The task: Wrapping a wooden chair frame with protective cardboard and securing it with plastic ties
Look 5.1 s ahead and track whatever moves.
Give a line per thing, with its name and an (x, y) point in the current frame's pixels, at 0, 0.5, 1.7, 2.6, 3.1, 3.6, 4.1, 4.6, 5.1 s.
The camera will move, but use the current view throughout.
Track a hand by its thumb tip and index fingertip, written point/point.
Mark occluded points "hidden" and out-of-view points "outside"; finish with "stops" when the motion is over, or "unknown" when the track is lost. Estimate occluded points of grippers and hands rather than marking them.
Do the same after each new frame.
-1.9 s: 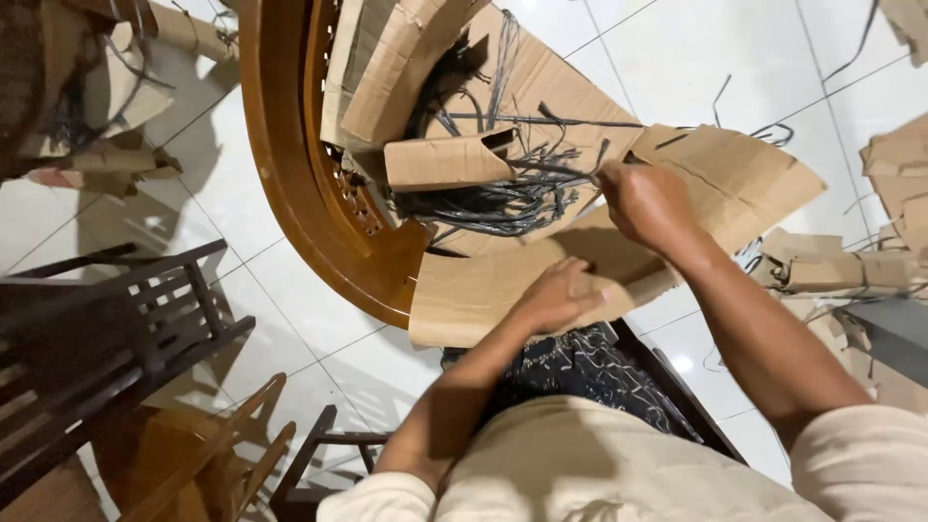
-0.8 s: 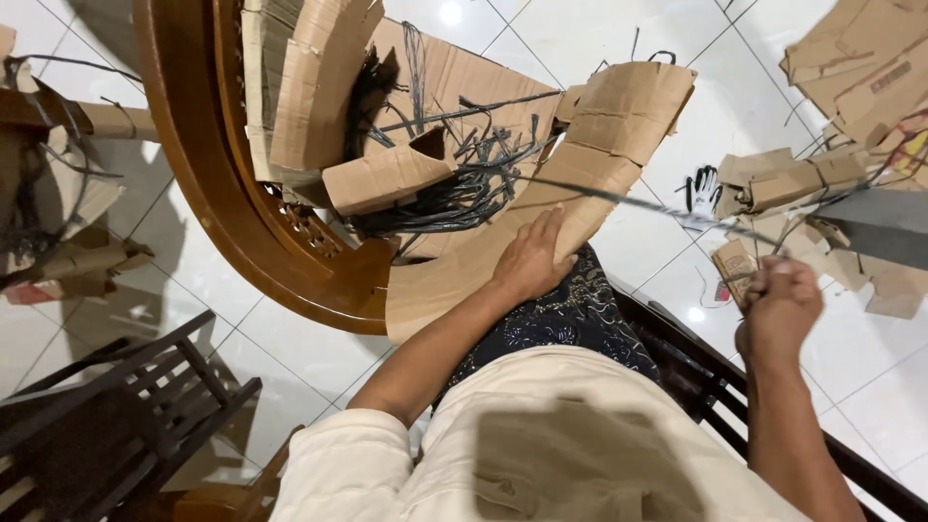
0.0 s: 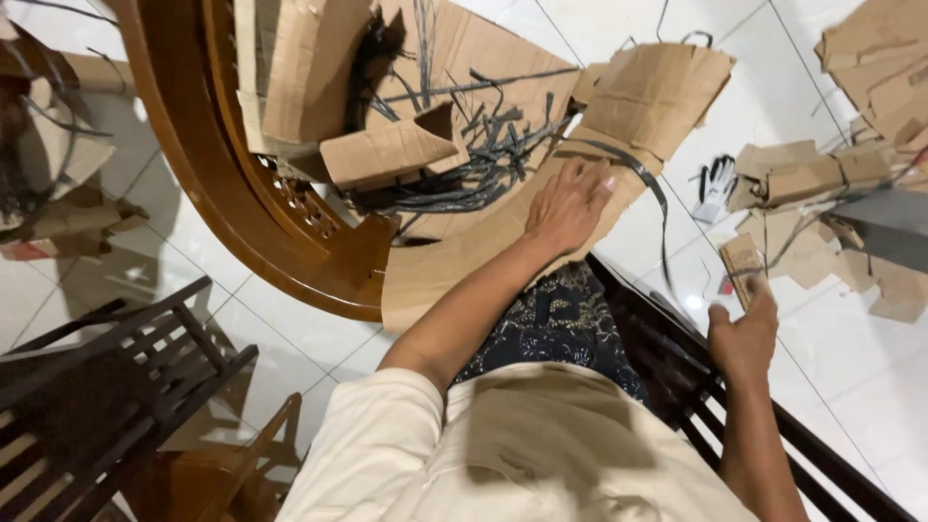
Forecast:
long curved cardboard sheet: (544, 203) (598, 172) (611, 187) (677, 179) (685, 200) (688, 212) (698, 213) (698, 215) (722, 217)
dark grey plastic tie: (641, 171) (626, 152) (592, 187) (668, 166) (694, 150) (671, 157) (700, 151) (740, 112) (720, 103)
left hand: (612, 180)/(605, 157) (593, 136)/(579, 118) (606, 109)/(587, 138) (644, 173)/(665, 152) (667, 135)/(670, 144) (658, 95)/(669, 127) (673, 103)/(688, 100) (720, 135)/(685, 143) (738, 108)/(706, 135)
right hand: (719, 306)/(752, 277) (628, 166)/(663, 160) (617, 154)/(615, 149) (689, 184)/(676, 193) (707, 196)/(695, 210) (743, 192)/(729, 189) (821, 186)/(818, 193) (803, 75)/(771, 86) (745, 114)/(738, 118)

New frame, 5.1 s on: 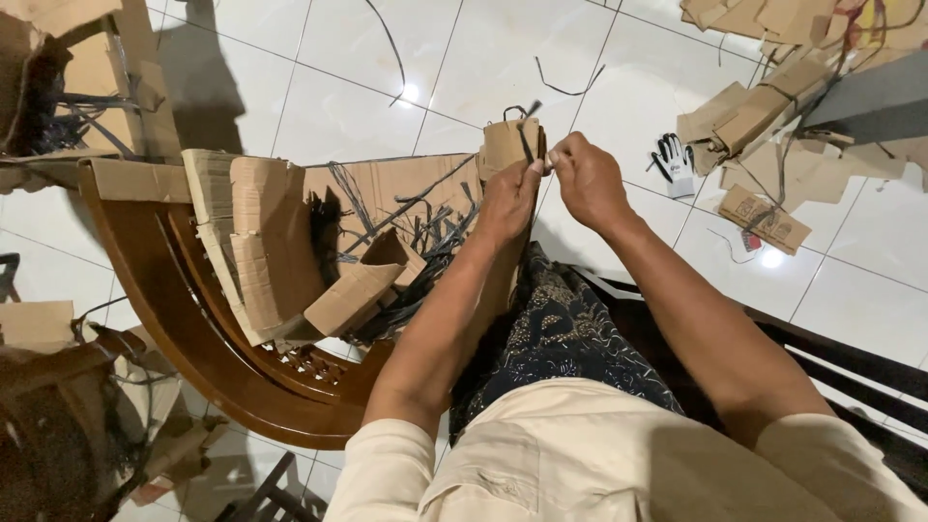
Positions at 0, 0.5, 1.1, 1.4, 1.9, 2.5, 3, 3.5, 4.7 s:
dark grey plastic tie: (532, 157) (535, 168) (524, 164) (525, 168) (522, 197) (526, 192) (520, 192) (532, 188) (529, 174)
left hand: (538, 158)/(542, 179) (531, 160)/(530, 187) (522, 152)/(523, 178) (521, 151)/(512, 149) (498, 154)/(493, 137) (525, 195)/(521, 192) (472, 187)/(475, 211) (513, 163)/(517, 166) (531, 172)/(535, 181)
right hand: (555, 154)/(557, 157) (559, 185)/(559, 177) (534, 179)/(538, 165) (537, 184)/(544, 192) (532, 197)/(529, 201) (533, 184)/(532, 184) (564, 187)/(562, 197) (597, 158)/(589, 178) (570, 185)/(567, 185)

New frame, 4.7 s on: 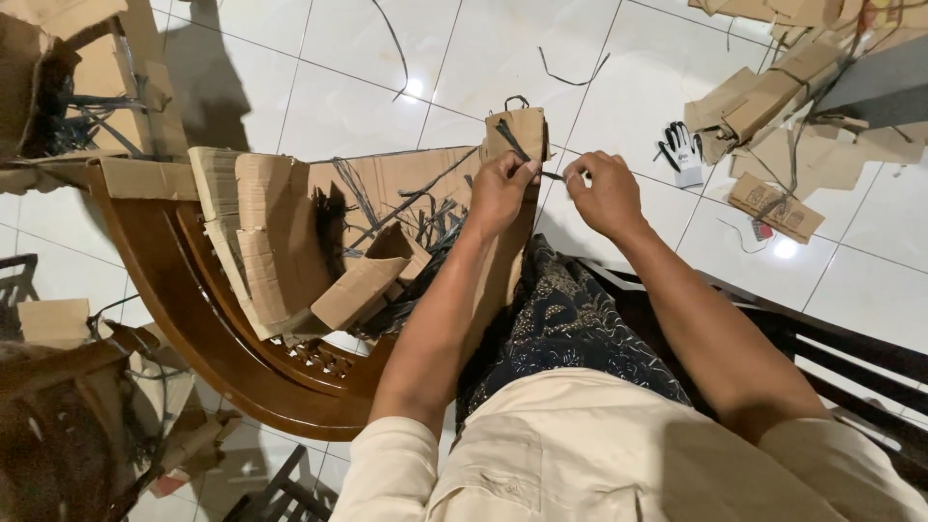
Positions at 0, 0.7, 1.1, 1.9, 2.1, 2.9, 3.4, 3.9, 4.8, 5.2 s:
long curved cardboard sheet: (502, 264) (502, 264) (502, 264) (502, 264) (502, 264) (450, 284) (440, 288) (425, 288) (356, 345) (367, 363)
dark grey plastic tie: (531, 167) (529, 163) (527, 173) (529, 173) (529, 185) (514, 192) stops
dark grey plastic tie: hidden hidden hidden hidden hidden hidden hidden hidden (369, 312) (396, 374)
left hand: (533, 164)/(537, 174) (525, 169)/(516, 151) (529, 181)/(518, 160) (527, 190)/(525, 186) (515, 194)/(516, 190) (487, 347)/(465, 324) (457, 373)/(440, 355) (425, 390)/(422, 387) (412, 388)/(405, 395) (410, 391)/(407, 368)
right hand: (572, 177)/(569, 177) (540, 172)/(537, 166) (539, 178)/(535, 177) (542, 175)/(539, 175) (560, 179)/(557, 180) (489, 291)/(481, 264) (501, 268)/(503, 264) (435, 289)/(443, 281) (369, 313)/(385, 311) (434, 400)/(436, 385)

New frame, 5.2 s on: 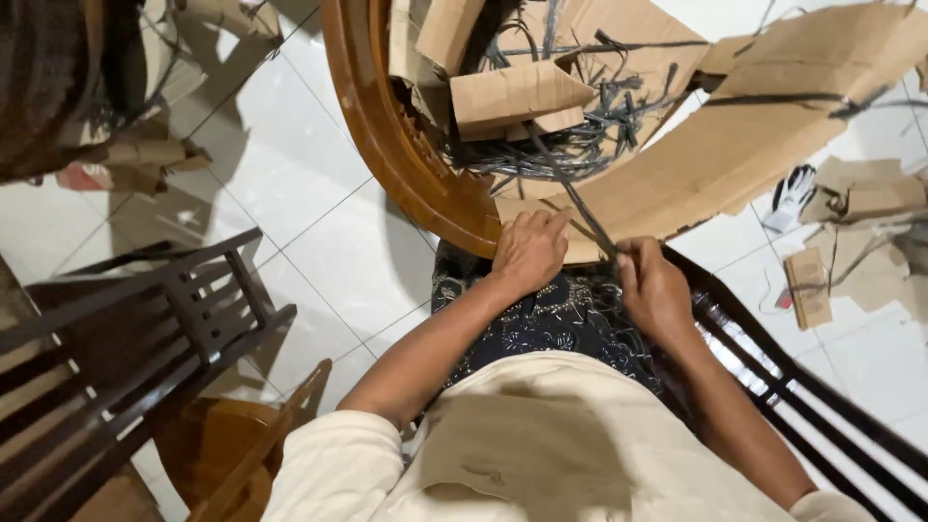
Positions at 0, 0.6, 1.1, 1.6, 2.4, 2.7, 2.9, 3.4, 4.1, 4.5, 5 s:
long curved cardboard sheet: (696, 167) (696, 176) (690, 177) (674, 193) (673, 203) (674, 202) (663, 207) (664, 199) (696, 183) stops
dark grey plastic tie: (583, 210) (588, 251) (589, 255) (578, 253) (563, 261) (558, 262) (559, 261) (564, 265) (575, 268) (585, 253) (592, 260)
left hand: (564, 238)/(569, 214) (572, 243)/(572, 237) (579, 231)/(562, 236) (570, 208)/(550, 213) (575, 196)/(543, 204) (584, 188)/(550, 199) (587, 185)/(553, 198) (577, 212)/(576, 208) (575, 257)/(587, 257) (586, 237)/(578, 240) (589, 258)/(589, 264)
right hand: (620, 260)/(623, 247) (645, 328)/(630, 324) (661, 353)/(646, 350) (639, 384)/(621, 376) (588, 316)/(577, 333) (556, 284)/(549, 290) (536, 277)/(533, 280) (555, 269)/(559, 262) (552, 280)/(555, 289) (568, 294)/(572, 298) (583, 275)/(582, 281)

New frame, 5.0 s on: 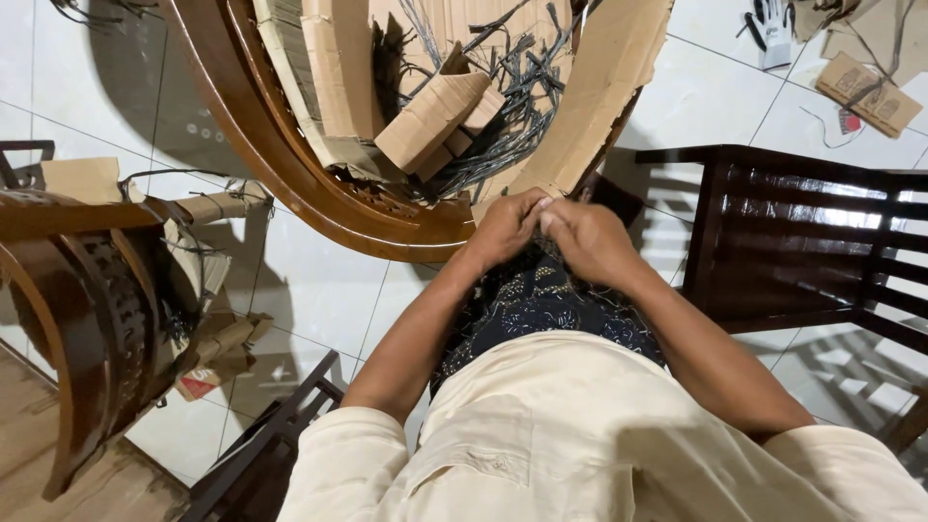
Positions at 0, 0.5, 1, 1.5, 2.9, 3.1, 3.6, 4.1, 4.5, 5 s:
long curved cardboard sheet: (602, 84) (602, 86) (603, 89) (600, 88) (595, 92) (599, 83) (607, 95) (597, 105) (595, 106) (598, 95)
dark grey plastic tie: (548, 206) (538, 188) (529, 193) (522, 189) (536, 215) (543, 211) (536, 221) (540, 227) (547, 231) (539, 226)
left hand: (548, 207)/(555, 212) (542, 202)/(533, 226) (533, 191)/(528, 204) (524, 189)/(518, 180) (536, 227)/(529, 226) (537, 234)/(531, 233) (537, 236)/(532, 236) (538, 238)/(531, 238) (529, 235)/(523, 231) (528, 243)/(510, 249)
right hand: (543, 223)/(548, 229) (544, 198)/(545, 179) (539, 225)/(545, 207) (529, 217)/(531, 196) (556, 203)/(562, 199) (568, 146)/(588, 170) (613, 134)/(616, 150) (551, 238)/(555, 238) (571, 246)/(571, 257) (566, 242)/(568, 252)

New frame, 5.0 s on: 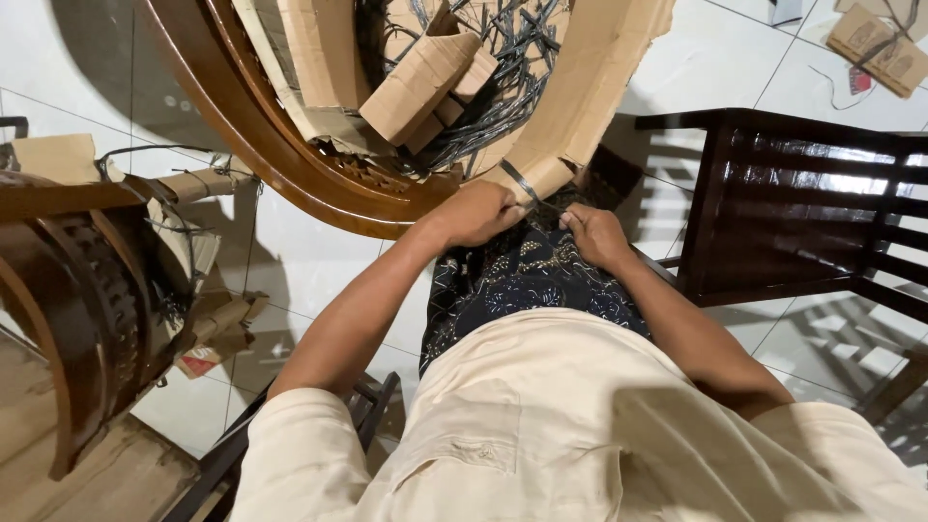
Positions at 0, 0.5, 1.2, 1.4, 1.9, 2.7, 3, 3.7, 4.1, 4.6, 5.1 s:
dark grey plastic tie: (534, 199) (540, 204) (552, 205) (551, 201) (540, 192) (542, 201) (540, 181) (527, 174) (524, 177) (534, 174) (529, 186)
left hand: (522, 217)/(503, 223) (514, 169)/(518, 181) (537, 200)/(546, 194) (529, 190)/(540, 174) (546, 215)/(557, 212) (540, 197)/(551, 190) (539, 198)/(537, 204) (528, 189)/(526, 198) (529, 176)/(529, 179) (533, 194)/(522, 153) (530, 197)/(524, 158)
right hand: (562, 214)/(563, 225) (577, 227)/(577, 240) (613, 237)/(606, 249) (604, 241)/(596, 252) (612, 239)/(604, 254) (593, 217)/(590, 232) (561, 155)/(546, 155) (548, 180)/(536, 182) (545, 187)/(538, 177) (546, 178)/(543, 180) (538, 191)/(531, 179)

